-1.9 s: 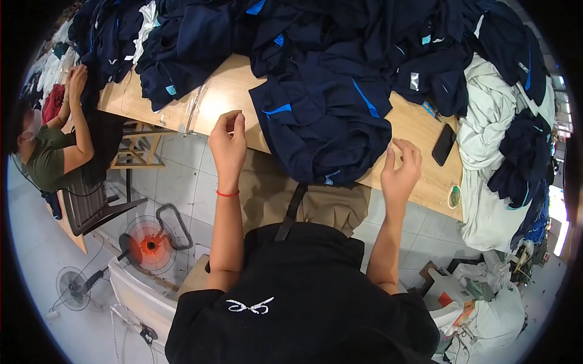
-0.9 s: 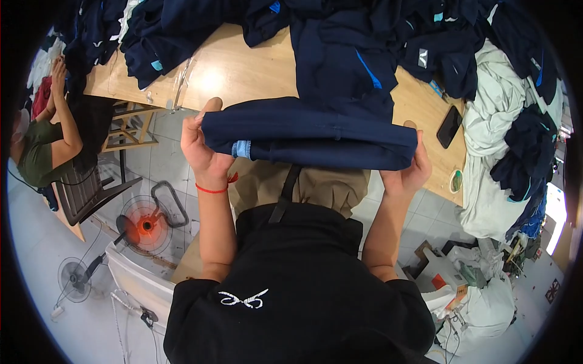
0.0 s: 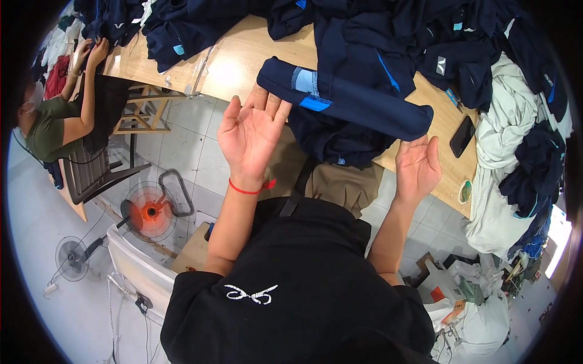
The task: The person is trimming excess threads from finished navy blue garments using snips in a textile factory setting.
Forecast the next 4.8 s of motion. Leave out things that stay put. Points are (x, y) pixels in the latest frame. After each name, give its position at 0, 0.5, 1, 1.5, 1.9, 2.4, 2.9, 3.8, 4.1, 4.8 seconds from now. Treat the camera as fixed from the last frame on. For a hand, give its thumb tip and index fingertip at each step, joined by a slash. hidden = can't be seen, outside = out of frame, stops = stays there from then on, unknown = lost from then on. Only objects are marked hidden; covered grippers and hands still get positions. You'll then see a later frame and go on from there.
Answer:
navy shorts with blue trim: (342, 114) (345, 112) (354, 118) (356, 120) (351, 116) (347, 108) (347, 107) (336, 113) (346, 125) (360, 130)
blue-handled thread snips: (454, 98) (454, 98) (454, 98) (440, 140) (429, 139) (388, 161) (383, 163) (398, 158) (385, 156) (424, 161)
left hand: (232, 96)/(269, 70) (298, 113)/(259, 63) (303, 124)/(268, 71) (312, 117)/(280, 65) (326, 124)/(288, 73) (333, 133)/(295, 75) (334, 136)/(296, 80) (287, 91)/(289, 77) (337, 101)/(330, 92) (342, 115)/(345, 110)
right hand: (437, 140)/(428, 116) (400, 129)/(396, 122) (434, 107)/(441, 102) (418, 135)/(432, 136) (424, 143)/(430, 136) (343, 151)/(358, 144) (341, 150)/(356, 148) (374, 136)/(380, 138) (370, 150)/(374, 143) (391, 153)/(389, 142)

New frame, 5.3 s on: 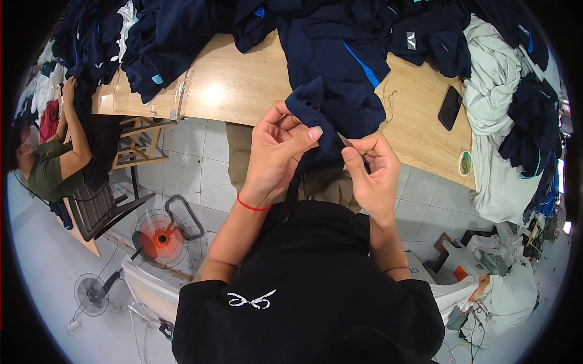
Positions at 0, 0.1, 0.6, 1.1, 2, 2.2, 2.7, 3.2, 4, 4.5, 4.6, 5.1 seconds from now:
navy shorts with blue trim: (335, 114) (335, 115) (336, 112) (322, 131) (316, 131) (320, 130) (310, 123) (319, 115) (299, 101) stops
blue-handled thread snips: (352, 148) (353, 149) (352, 149) (395, 128) (406, 164) (410, 154) (386, 133) (418, 128) (421, 127) (416, 130) (417, 129) (423, 127)
left hand: (315, 128)/(306, 108) (316, 133)/(305, 110) (319, 138)/(308, 118) (268, 133)/(284, 124) (219, 144)/(222, 143) (228, 144)/(229, 146) (269, 122)/(257, 101) (264, 92)/(259, 85) (301, 158)/(303, 159) (304, 218)/(309, 202) (312, 211)/(312, 197) (298, 155)/(294, 155)
right hand: (342, 150)/(350, 147) (340, 148)/(349, 146) (335, 147)/(346, 145) (379, 115)/(382, 114) (397, 143)/(406, 142) (404, 138)/(413, 136) (366, 125)/(364, 116) (401, 115)/(404, 112) (407, 117)/(403, 118) (401, 120)/(398, 122) (402, 119)/(399, 121) (407, 118)/(403, 118)

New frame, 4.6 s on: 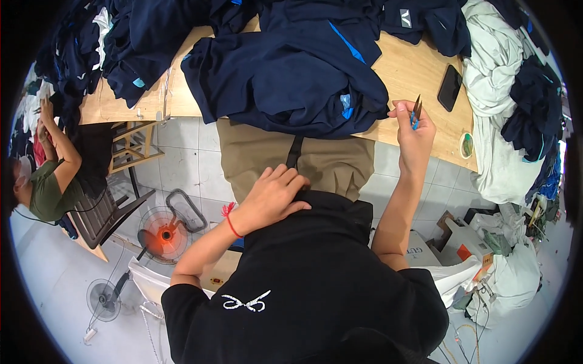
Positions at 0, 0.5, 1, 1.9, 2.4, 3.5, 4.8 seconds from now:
navy shorts with blue trim: (287, 89) (287, 89) (287, 89) (287, 89) (287, 89) (284, 92) (274, 84)
blue-handled thread snips: (415, 114) (422, 112) (388, 136) (396, 130) (374, 127) (405, 115) (377, 145)
left hand: (307, 204)/(307, 189) (290, 146)/(285, 146) (244, 185)/(235, 181) (225, 162)/(224, 167) (321, 116)/(314, 111) (206, 103)/(213, 85) (288, 88)/(291, 77)
right hand: (399, 104)/(396, 105) (404, 102)/(400, 102) (367, 131)/(365, 134) (379, 120)/(376, 121) (353, 111)/(360, 110) (389, 111)/(383, 102) (357, 132)/(338, 113)

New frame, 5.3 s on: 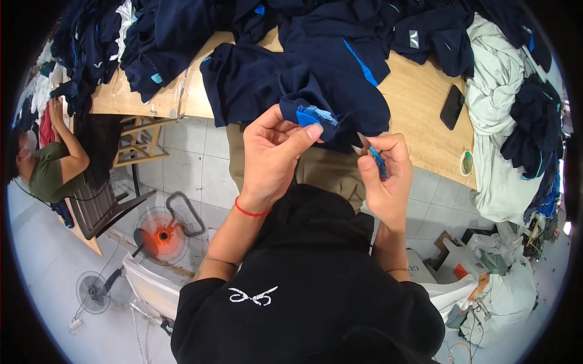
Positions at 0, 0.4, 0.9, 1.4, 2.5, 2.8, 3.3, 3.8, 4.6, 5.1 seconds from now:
navy shorts with blue trim: (287, 93) (288, 92) (290, 93) (290, 93) (291, 94) (291, 94) (294, 95) (291, 97) (304, 101) (290, 99)
blue-handled thread snips: (373, 156) (359, 154) (358, 156) (359, 156) (358, 155) (358, 155) (369, 154) (408, 130) (422, 119) (359, 127)
left hand: (316, 128)/(310, 109) (325, 143)/(305, 143) (327, 148)/(321, 134) (326, 148)/(313, 136) (323, 146)/(313, 131) (323, 147)/(312, 134) (329, 156)/(322, 138) (218, 111)/(191, 75) (241, 88)/(242, 91) (266, 108)/(262, 93)
right hand: (358, 155)/(369, 144) (337, 156)/(353, 147) (339, 155)/(353, 150) (338, 157)/(355, 150) (337, 154)/(351, 149) (341, 152)/(352, 149) (339, 141)/(348, 127) (385, 118)/(390, 106) (401, 112)/(402, 116) (334, 123)/(338, 113)

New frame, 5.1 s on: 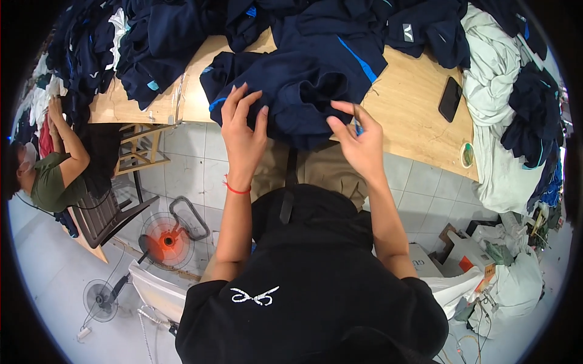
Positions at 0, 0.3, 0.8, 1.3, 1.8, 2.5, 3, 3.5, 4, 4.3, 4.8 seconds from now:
navy shorts with blue trim: (287, 98) (281, 98) (427, 113) (340, 102) (340, 111) (319, 118) (311, 126) (329, 115) (335, 113) (335, 114) (327, 125)
blue-handled thread snips: (357, 124) (323, 103) (517, 189) (421, 137) (374, 100) (447, 127) (467, 143) (459, 151) (458, 146) (457, 143) (456, 138)
left hand: (264, 109)/(259, 93) (271, 114)/(268, 99) (334, 105)/(360, 67) (275, 93)/(268, 76) (279, 89)/(266, 94) (197, 101)/(210, 92) (182, 106)/(187, 105) (182, 101)/(208, 84) (176, 110)/(216, 83) (178, 110)/(219, 84) (190, 103)/(213, 96)
right hand: (332, 120)/(335, 110) (305, 108)/(309, 99) (512, 149)/(511, 114) (407, 126)/(402, 123) (366, 100)/(374, 99) (434, 124)/(430, 115) (462, 138)/(461, 131) (464, 135)/(457, 117) (454, 130)/(454, 132) (452, 131)/(451, 129) (448, 139)/(440, 117)

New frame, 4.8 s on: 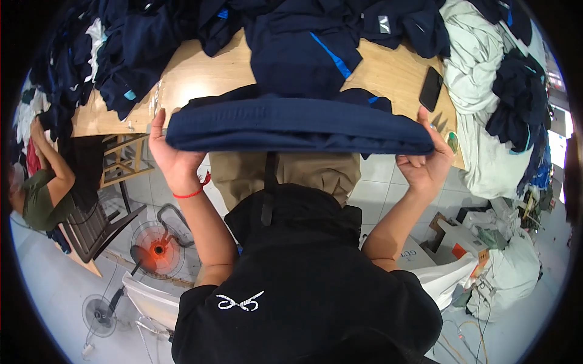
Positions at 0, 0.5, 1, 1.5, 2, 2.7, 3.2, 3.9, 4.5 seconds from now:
navy shorts with blue trim: (299, 123) (320, 128) (294, 143) (284, 138) (290, 138) (289, 141) (283, 133) (290, 132) (294, 132)
blue-handled thread snips: (436, 126) (396, 107) (379, 120) (373, 130) (362, 135) (362, 124) (338, 166) (327, 149) (342, 140)
left hand: (163, 112)/(185, 103) (296, 117)/(291, 93) (244, 89)/(271, 98) (277, 118)/(290, 104) (287, 123)/(273, 98) (301, 172)/(280, 175) (303, 159)/(285, 162) (291, 149)/(272, 154) (290, 151)/(272, 153)
right hand: (428, 127)/(418, 106) (380, 105)/(367, 93) (344, 136)/(348, 107) (334, 113)/(340, 107) (331, 125)/(334, 120) (335, 111)/(338, 132) (305, 148)/(303, 139) (304, 155)/(323, 136) (308, 144)/(323, 135)

